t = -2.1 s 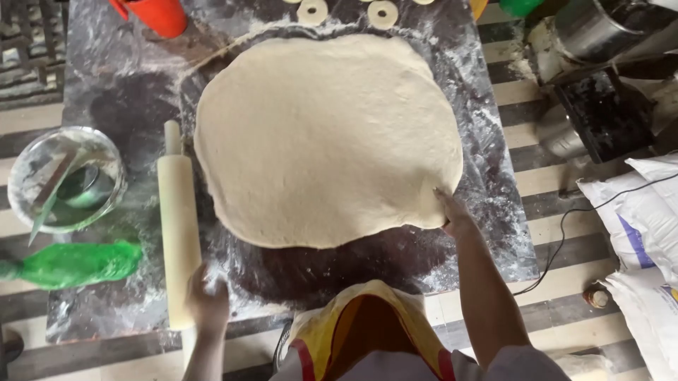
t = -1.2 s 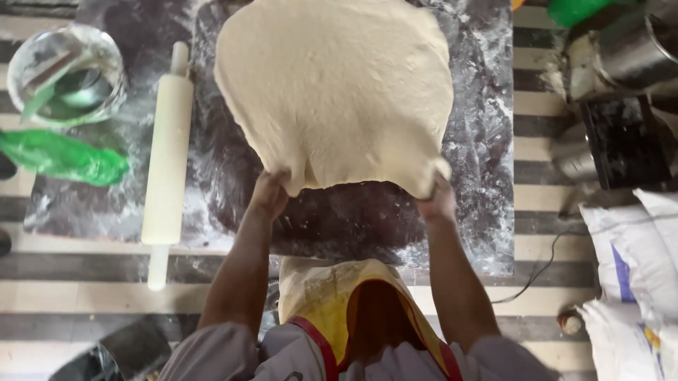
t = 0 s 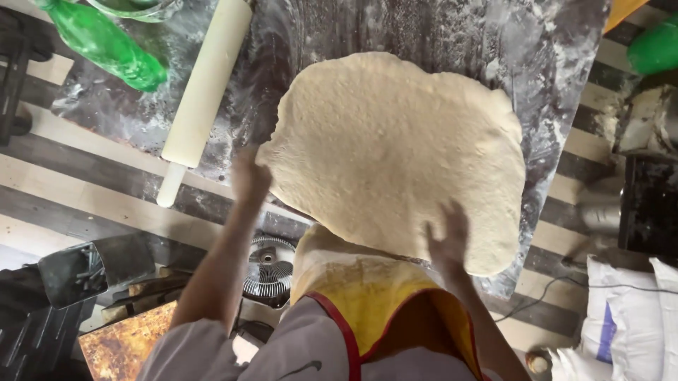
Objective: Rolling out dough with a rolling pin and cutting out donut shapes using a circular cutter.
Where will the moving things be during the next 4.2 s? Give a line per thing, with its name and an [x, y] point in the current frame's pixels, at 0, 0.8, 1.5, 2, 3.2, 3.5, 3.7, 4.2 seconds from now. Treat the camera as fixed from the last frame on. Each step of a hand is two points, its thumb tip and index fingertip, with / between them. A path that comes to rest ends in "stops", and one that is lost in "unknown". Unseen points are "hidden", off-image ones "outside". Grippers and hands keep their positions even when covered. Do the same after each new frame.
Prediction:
large sheet of dough: [394, 159] [381, 146] stops
cream rolling pin: [208, 83] [208, 83] [255, 132] [443, 246] [447, 128] [441, 184] [442, 150] outside
left hand: [255, 164]/[258, 145] [300, 163]/[286, 124] [230, 226]/[228, 227] [327, 206]/[319, 202] [344, 90]/[339, 102] [313, 153]/[310, 171] [322, 118]/[318, 133] unknown
right hand: [426, 223]/[440, 203] [368, 189]/[386, 156] [480, 208]/[490, 193] [540, 259]/[525, 263] [535, 178]/[527, 194] [515, 221]/[505, 235] [502, 195]/[500, 214] [570, 43]/[563, 61]

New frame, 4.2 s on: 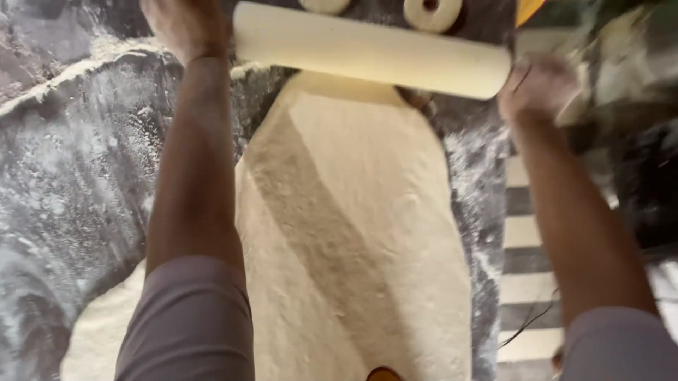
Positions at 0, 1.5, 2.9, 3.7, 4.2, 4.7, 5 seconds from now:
cream rolling pin: [371, 50] [388, 17] [233, 97] outside [228, 298] [181, 93] [194, 304]
right hand: [526, 68]/[523, 91] [554, 42]/[544, 64] [382, 38]/[386, 54] [428, 301]/[441, 306] [364, 206]/[377, 210] [287, 33]/[300, 49] [342, 205]/[354, 204]

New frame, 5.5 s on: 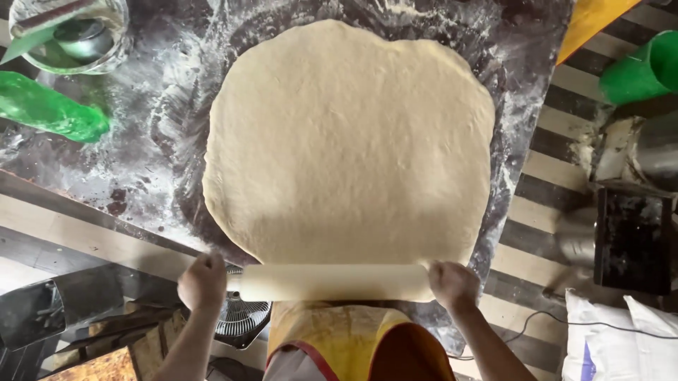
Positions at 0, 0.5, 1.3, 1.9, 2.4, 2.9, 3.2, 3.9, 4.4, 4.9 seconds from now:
cream rolling pin: [337, 283] [349, 157] [354, 158] [345, 162] [360, 38] [358, 230] [360, 208] [374, 77] [369, 244] [374, 185]
left hand: [211, 251]/[216, 270] [235, 108]/[237, 125] [250, 127]/[247, 142] [236, 144]/[234, 160] [258, 8]/[258, 22] [259, 203]/[257, 218] [264, 172]/[262, 187] [281, 39]/[280, 51] [276, 192]/[269, 209] [285, 119]/[276, 137]
right hand: [433, 262]/[438, 277] [453, 167]/[455, 174] [448, 149]/[451, 157] [452, 126]/[452, 141] [464, 10]/[464, 24] [454, 209]/[453, 224] [460, 198]/[456, 215] [472, 73]/[472, 81] [464, 251]/[464, 266] [480, 199]/[475, 210]

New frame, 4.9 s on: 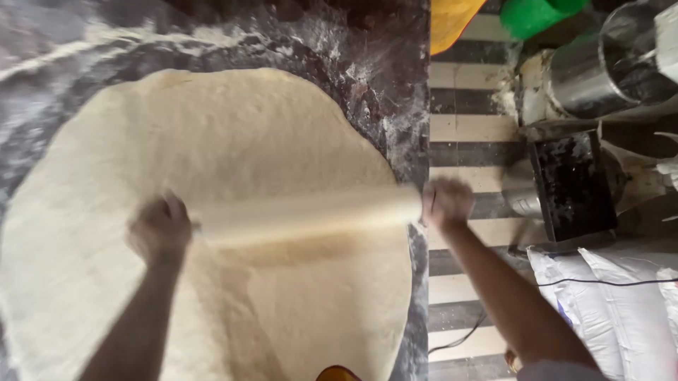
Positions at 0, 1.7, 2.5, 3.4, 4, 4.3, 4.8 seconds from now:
cream rolling pin: [310, 216] [274, 324] [175, 27] [184, 372] [110, 78] [164, 49] [100, 313]
left hand: [172, 190]/[173, 213] [119, 365]/[140, 380] unknown
right hand: [430, 179]/[430, 189] [360, 250]/[373, 260] [281, 11]/[286, 25] [290, 301]/[304, 302] [273, 38]/[289, 54] [257, 6]/[277, 37] [266, 275]/[267, 280]

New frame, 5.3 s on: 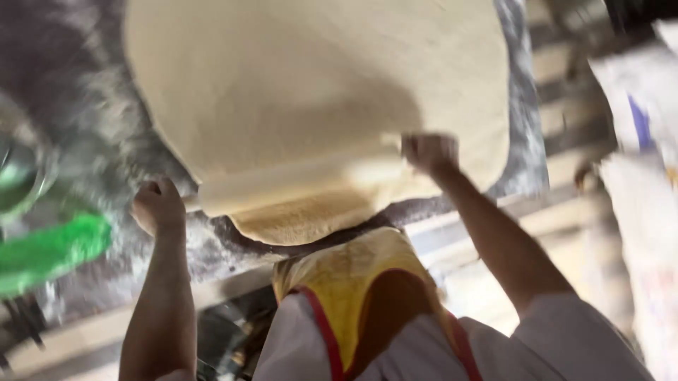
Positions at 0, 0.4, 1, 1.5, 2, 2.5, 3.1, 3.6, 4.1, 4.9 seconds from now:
cream rolling pin: [301, 177] [324, 253] [361, 180] [413, 113] [323, 232] [393, 185] [416, 119] [407, 221] [395, 55] [420, 75]
left hand: [164, 180]/[172, 197] [202, 204]/[200, 221] [296, 65]/[282, 80] [328, 15]/[318, 29] [233, 141]/[224, 157] [283, 103]/[272, 122] [275, 63]/[273, 86] [290, 170]/[281, 190] [249, 19]/[245, 47] [276, 68]/[279, 89]
right hand: [405, 141]/[415, 155] [436, 248]/[432, 255] [448, 239]/[437, 254] [510, 169]/[501, 179] [420, 267]/[420, 276] [505, 208]/[500, 216] [537, 121]/[534, 134] [510, 220]/[509, 235] [519, 35]/[518, 59] [544, 28]/[542, 46]

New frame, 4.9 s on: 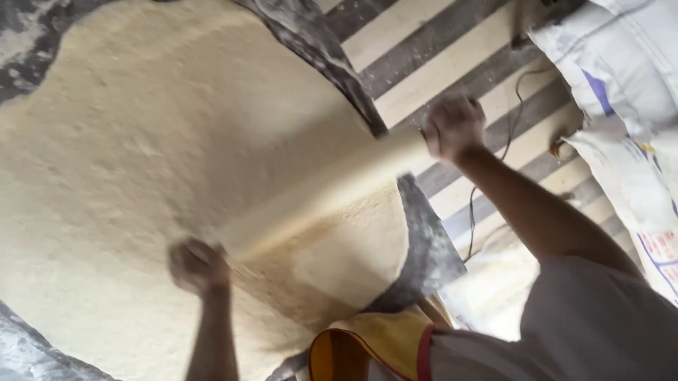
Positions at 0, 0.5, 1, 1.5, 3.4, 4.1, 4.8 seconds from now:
cream rolling pin: [326, 197] [364, 281] [256, 170] outside outside [219, 295] [120, 174]
left hand: [187, 239]/[200, 251] [235, 308]/[246, 327] [113, 195]/[129, 207] [19, 33]/[29, 40] unknown
right hand: [428, 118]/[435, 125] [446, 217]/[465, 227] [349, 100]/[365, 119] outside outside [281, 203]/[297, 203] [195, 82]/[212, 88]

